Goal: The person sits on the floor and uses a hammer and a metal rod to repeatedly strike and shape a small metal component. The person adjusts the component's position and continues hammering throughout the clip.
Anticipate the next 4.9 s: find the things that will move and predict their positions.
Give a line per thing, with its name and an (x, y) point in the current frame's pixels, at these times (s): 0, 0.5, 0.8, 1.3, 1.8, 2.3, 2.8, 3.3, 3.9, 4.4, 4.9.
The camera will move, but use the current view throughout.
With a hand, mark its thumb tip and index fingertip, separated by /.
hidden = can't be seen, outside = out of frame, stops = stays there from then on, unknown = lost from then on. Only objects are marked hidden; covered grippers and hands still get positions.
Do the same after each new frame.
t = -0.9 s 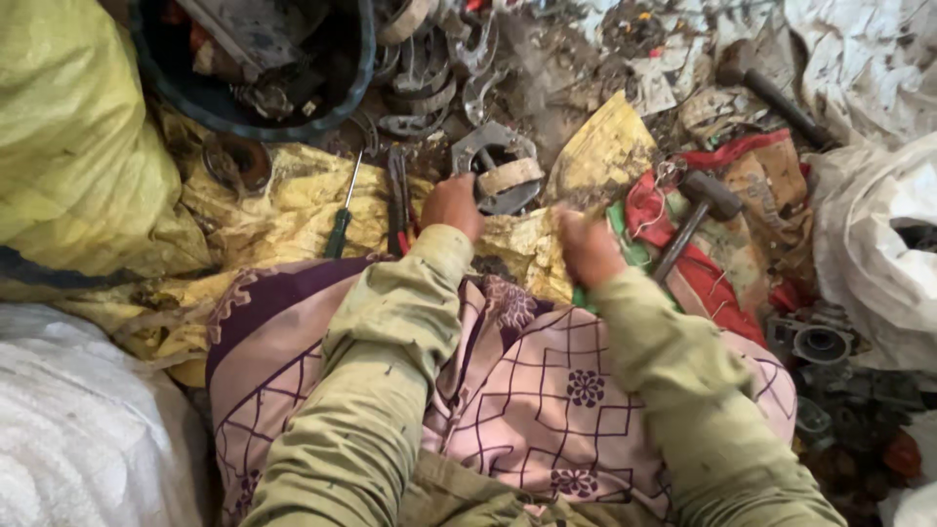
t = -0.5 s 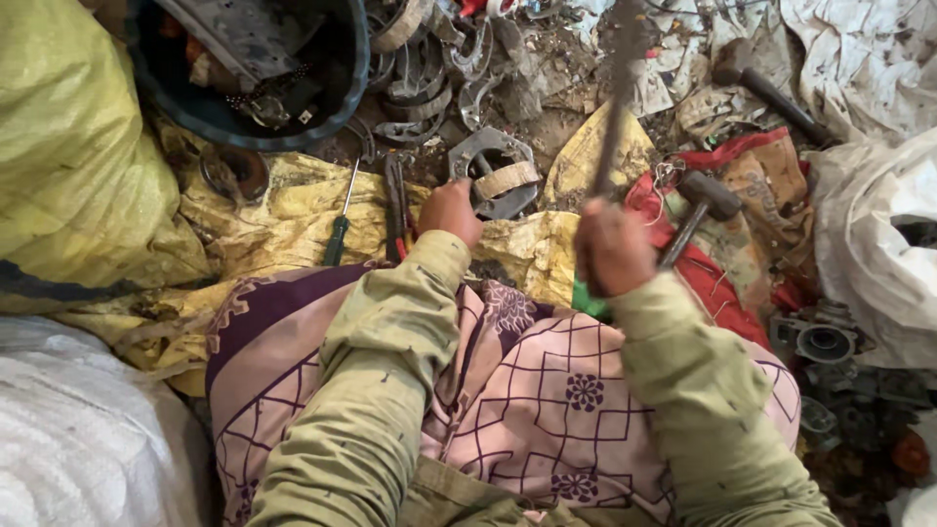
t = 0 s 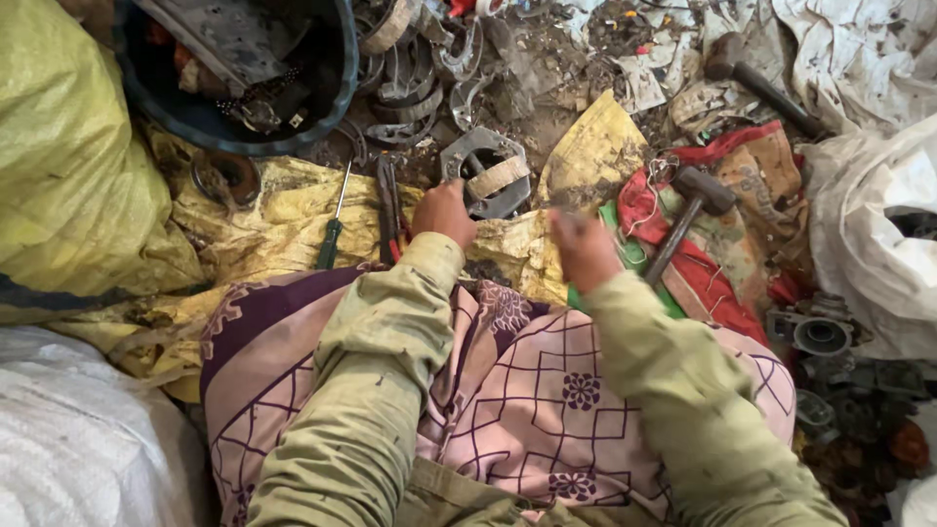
curved metal brake shoe with tan lining: (496, 177) (516, 197) (524, 212) (511, 231) (414, 183) (435, 202) (419, 191) (420, 197) (421, 196) (418, 199) (420, 204)
long curved metal blade tool: (539, 139) (561, 111) (608, 138) (589, 192) (579, 190) (571, 191) (567, 192) (508, 149) (484, 163) (442, 164) (448, 176)
left hand: (464, 215)/(460, 198) (496, 223)/(494, 172) (500, 234)/(508, 211) (495, 253)/(507, 234) (380, 170)/(383, 177) (433, 214)/(397, 195) (405, 203)/(400, 204) (419, 229)/(412, 214) (413, 224)/(407, 209) (409, 221)/(412, 206) (406, 222)/(405, 211)
right hand: (554, 213)/(557, 244) (586, 184)/(572, 230) (588, 201)/(590, 207) (566, 199)/(560, 207) (553, 200)/(550, 211) (539, 210)/(534, 219) (534, 213)/(531, 219) (513, 236)/(525, 193) (509, 244)/(507, 187) (497, 266)/(483, 210) (501, 263)/(483, 206)

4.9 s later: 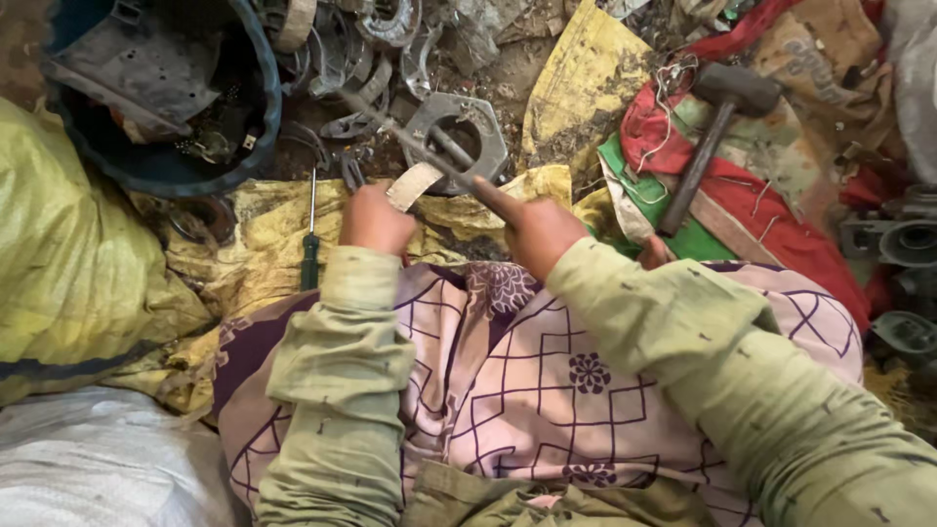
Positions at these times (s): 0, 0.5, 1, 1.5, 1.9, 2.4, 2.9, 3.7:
long curved metal blade tool: (425, 152) (406, 146) (410, 137) (416, 102) (423, 134) (432, 152) (441, 138) (434, 142)
left hand: (402, 208)/(401, 195) (403, 222)/(402, 211) (402, 223)/(404, 216) (398, 218)/(399, 220) (402, 225)/(401, 214) (401, 224)/(398, 208) (397, 226)/(393, 219) (399, 221)/(397, 220)
right hand: (503, 231)/(470, 175) (492, 234)/(463, 174) (495, 235)/(468, 171) (498, 224)/(481, 160) (477, 219)/(499, 220) (476, 213)/(501, 213) (483, 202)/(514, 217) (479, 212)/(503, 224)

